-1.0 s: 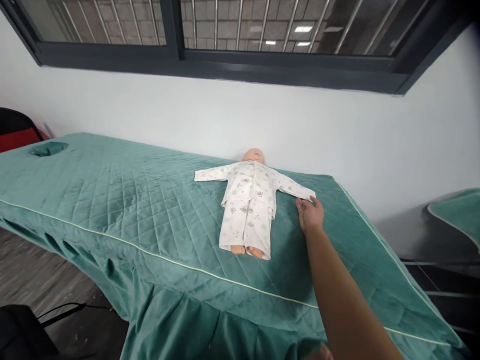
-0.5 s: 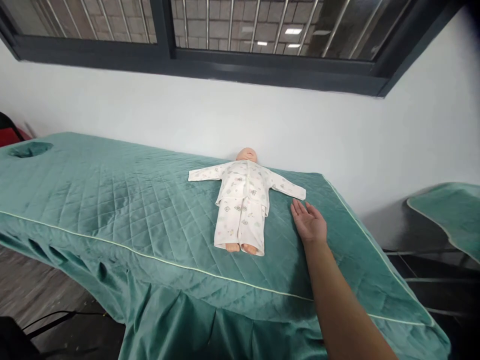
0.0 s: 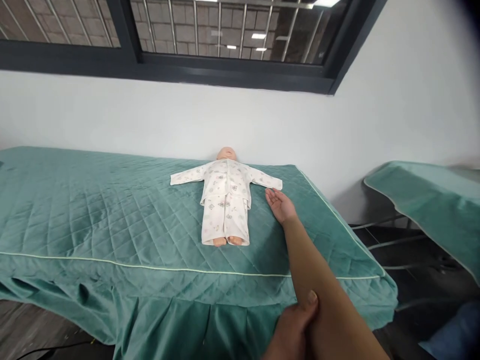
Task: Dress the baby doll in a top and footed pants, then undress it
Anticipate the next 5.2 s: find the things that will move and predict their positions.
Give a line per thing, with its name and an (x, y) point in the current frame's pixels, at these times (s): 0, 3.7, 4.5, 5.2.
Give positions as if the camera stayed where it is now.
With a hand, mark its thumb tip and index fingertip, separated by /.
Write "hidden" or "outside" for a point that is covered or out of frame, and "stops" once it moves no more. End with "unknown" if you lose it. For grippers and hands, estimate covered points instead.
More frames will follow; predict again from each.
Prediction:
white garment with teal prints: hidden (85, 275) (308, 229) (287, 202)
left hand: (311, 288)/(344, 306) (73, 290)/(45, 281) unknown
right hand: (275, 193)/(276, 189) (159, 328)/(180, 239) (290, 223)/(298, 203) unknown

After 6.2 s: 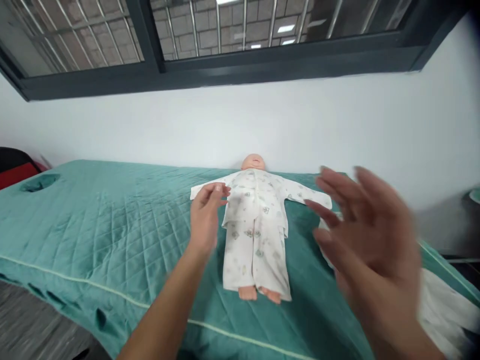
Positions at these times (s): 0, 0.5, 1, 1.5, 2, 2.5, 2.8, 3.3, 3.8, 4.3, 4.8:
left hand: (221, 182)/(227, 185) (252, 172)/(257, 170) (253, 171)/(259, 169) (253, 173)/(260, 169) (256, 176)/(261, 176) (259, 179)/(259, 179) (259, 180)/(261, 180) (252, 187)/(256, 186) (256, 196)/(257, 197) (255, 197)/(254, 199) (255, 196)/(256, 192)
right hand: (318, 234)/(361, 183) (266, 179)/(265, 173) (262, 180)/(259, 172) (260, 179)/(256, 173) (263, 180)/(262, 178) (262, 188)/(259, 181) (263, 187)/(262, 181) (262, 194)/(262, 193) (260, 192)/(261, 194) stops

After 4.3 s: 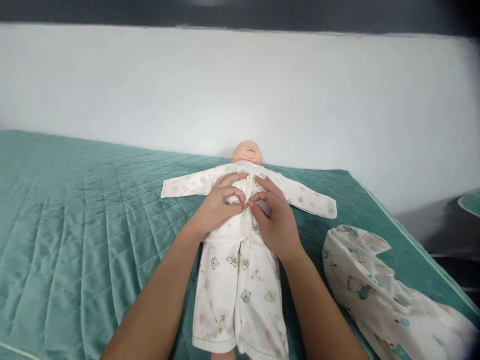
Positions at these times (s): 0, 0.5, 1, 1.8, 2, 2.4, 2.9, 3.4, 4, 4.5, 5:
baby doll: (243, 216) (243, 216) (243, 216) (243, 216) (243, 216) (243, 216) (243, 216) (243, 216) (249, 214) (257, 210) (251, 216)
white printed baby top: (246, 205) (247, 204) (248, 204) (274, 200) (288, 205) (283, 197) (285, 207) (291, 195) (206, 210) (214, 203) (213, 208)
left hand: (247, 204)/(245, 209) (247, 204)/(248, 198) (251, 206)/(251, 202) (210, 178)/(208, 184) (192, 182)/(192, 181) (214, 178)/(219, 168) (201, 170)/(202, 168) (202, 172)/(204, 169) (202, 171)/(204, 170) (190, 175)/(200, 167) (204, 177)/(210, 164)
right hand: (252, 203)/(250, 203) (255, 200)/(252, 204) (247, 205)/(252, 205) (276, 191)/(276, 197) (303, 193)/(305, 194) (278, 192)/(273, 177) (290, 181)/(283, 180) (232, 183)/(225, 168) (209, 182)/(209, 178) (222, 166)/(224, 164) (210, 172)/(210, 167)

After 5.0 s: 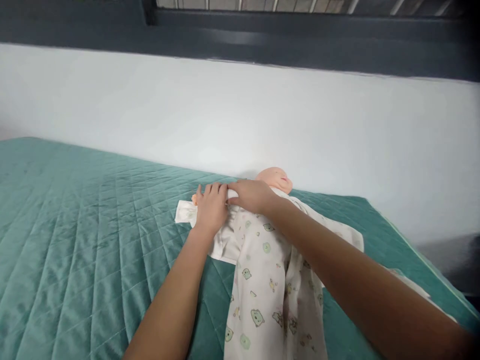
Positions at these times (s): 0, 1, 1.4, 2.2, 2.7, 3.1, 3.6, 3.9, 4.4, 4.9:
baby doll: (271, 250) (277, 247) (266, 246) (256, 240) (250, 248) (250, 250) (260, 247) stops
white printed baby top: (229, 236) (304, 245) (304, 250) (297, 241) (300, 246) (300, 248) (309, 244) stops
white printed baby pants: (276, 290) (276, 290) (276, 290) (276, 290) (276, 290) (276, 290) (276, 290) (276, 290) (265, 305) (263, 314)
left hand: (221, 201)/(227, 188) (271, 207)/(283, 205) (307, 221)/(305, 220) (295, 203)/(298, 198) (296, 212)/(299, 207) (308, 220)/(307, 214) (260, 203)/(256, 194) (264, 206)/(257, 195) (268, 212)/(259, 216) (270, 214)/(258, 214)
right hand: (229, 198)/(227, 191) (317, 219)/(314, 210) (318, 217)/(316, 214) (336, 216)/(337, 219) (339, 215)/(334, 211) (336, 217)/(335, 214) (281, 209)/(278, 200) (275, 218)/(275, 198) (270, 224)/(280, 221) (267, 227)/(271, 217)

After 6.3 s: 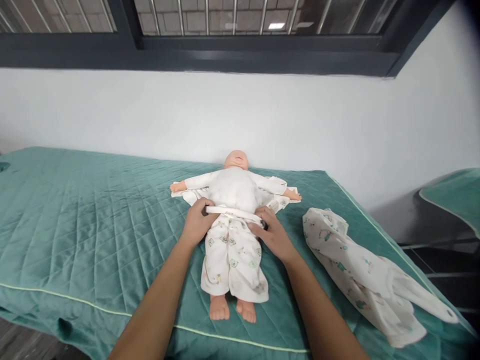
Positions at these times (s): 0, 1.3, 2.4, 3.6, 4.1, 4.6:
white printed baby pants: (233, 252) (233, 253) (234, 257) outside hidden hidden
left hand: (218, 210)/(214, 210) (218, 228)/(219, 224) (233, 300)/(222, 242) outside unknown
right hand: (246, 222)/(253, 225) (245, 231)/(253, 241) (247, 245)/(254, 258) unknown

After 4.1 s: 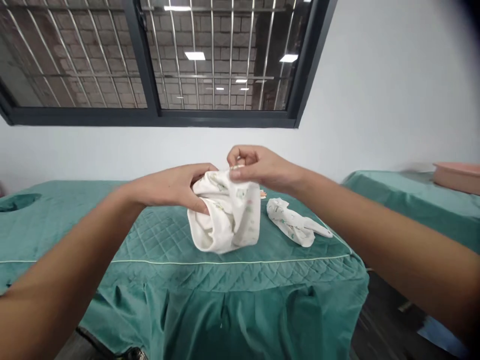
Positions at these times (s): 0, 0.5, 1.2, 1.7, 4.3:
white printed baby pants: (225, 210) (218, 247) (228, 247) (228, 256) (192, 235)
left hand: (212, 208)/(215, 188) (222, 155)/(199, 149) (223, 182)/(217, 175) (202, 171)/(176, 181) (157, 190)/(156, 198)
right hand: (229, 178)/(234, 170) (218, 131)/(229, 160) (231, 190)/(259, 175) (225, 165)/(244, 169) (185, 173)/(190, 179)

